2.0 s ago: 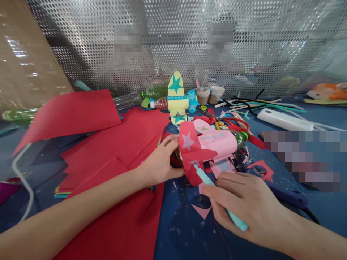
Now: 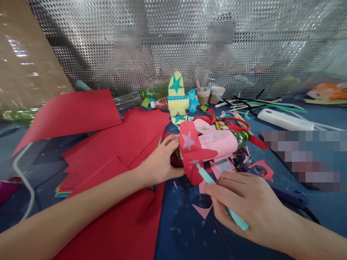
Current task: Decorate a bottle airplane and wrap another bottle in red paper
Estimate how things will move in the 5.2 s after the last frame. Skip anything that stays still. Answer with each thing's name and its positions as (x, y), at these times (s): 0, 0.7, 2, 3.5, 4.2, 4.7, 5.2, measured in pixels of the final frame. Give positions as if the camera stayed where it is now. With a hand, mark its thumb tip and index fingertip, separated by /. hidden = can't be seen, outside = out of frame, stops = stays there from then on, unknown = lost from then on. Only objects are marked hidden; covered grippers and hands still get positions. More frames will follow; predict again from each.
right hand: (215, 194)/(211, 201) (217, 193)/(207, 195) (213, 196)/(204, 196) (214, 195)/(204, 194) (216, 193)/(206, 192) stops

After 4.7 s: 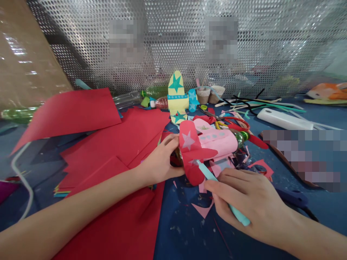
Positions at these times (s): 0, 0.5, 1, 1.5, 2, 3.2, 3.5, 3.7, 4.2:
light teal marker pen: (223, 193) (224, 194) (224, 203) (224, 197) (224, 195) (222, 197) (225, 197) (225, 194) (224, 198)
right hand: (216, 189)/(206, 189) (216, 190)/(206, 190) (216, 198)/(206, 200) (214, 193)/(210, 199) (213, 193)/(207, 195) (213, 195)/(205, 195) (217, 193)/(208, 194) (218, 190)/(209, 193) (215, 195)/(207, 195)

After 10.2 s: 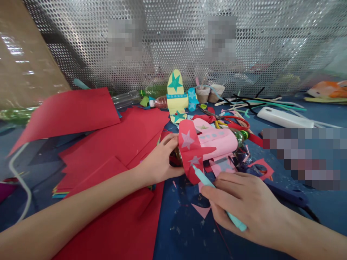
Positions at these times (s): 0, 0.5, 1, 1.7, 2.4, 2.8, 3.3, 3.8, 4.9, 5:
light teal marker pen: (220, 198) (220, 198) (221, 197) (221, 198) (221, 197) (220, 199) (219, 199) (227, 200) (223, 199) (223, 199)

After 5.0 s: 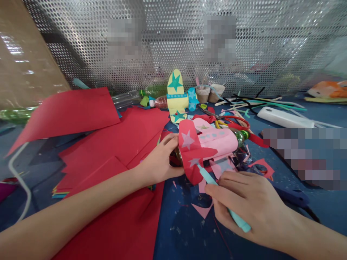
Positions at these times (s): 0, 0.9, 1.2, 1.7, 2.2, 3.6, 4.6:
light teal marker pen: (224, 199) (222, 195) (220, 197) (219, 195) (218, 195) (219, 194) (223, 193)
right hand: (215, 195)/(206, 197) (213, 195)/(204, 193) (213, 198)/(204, 196) (211, 195)/(203, 193) (211, 194)/(203, 194) (212, 194)/(204, 193) (215, 189)/(205, 189)

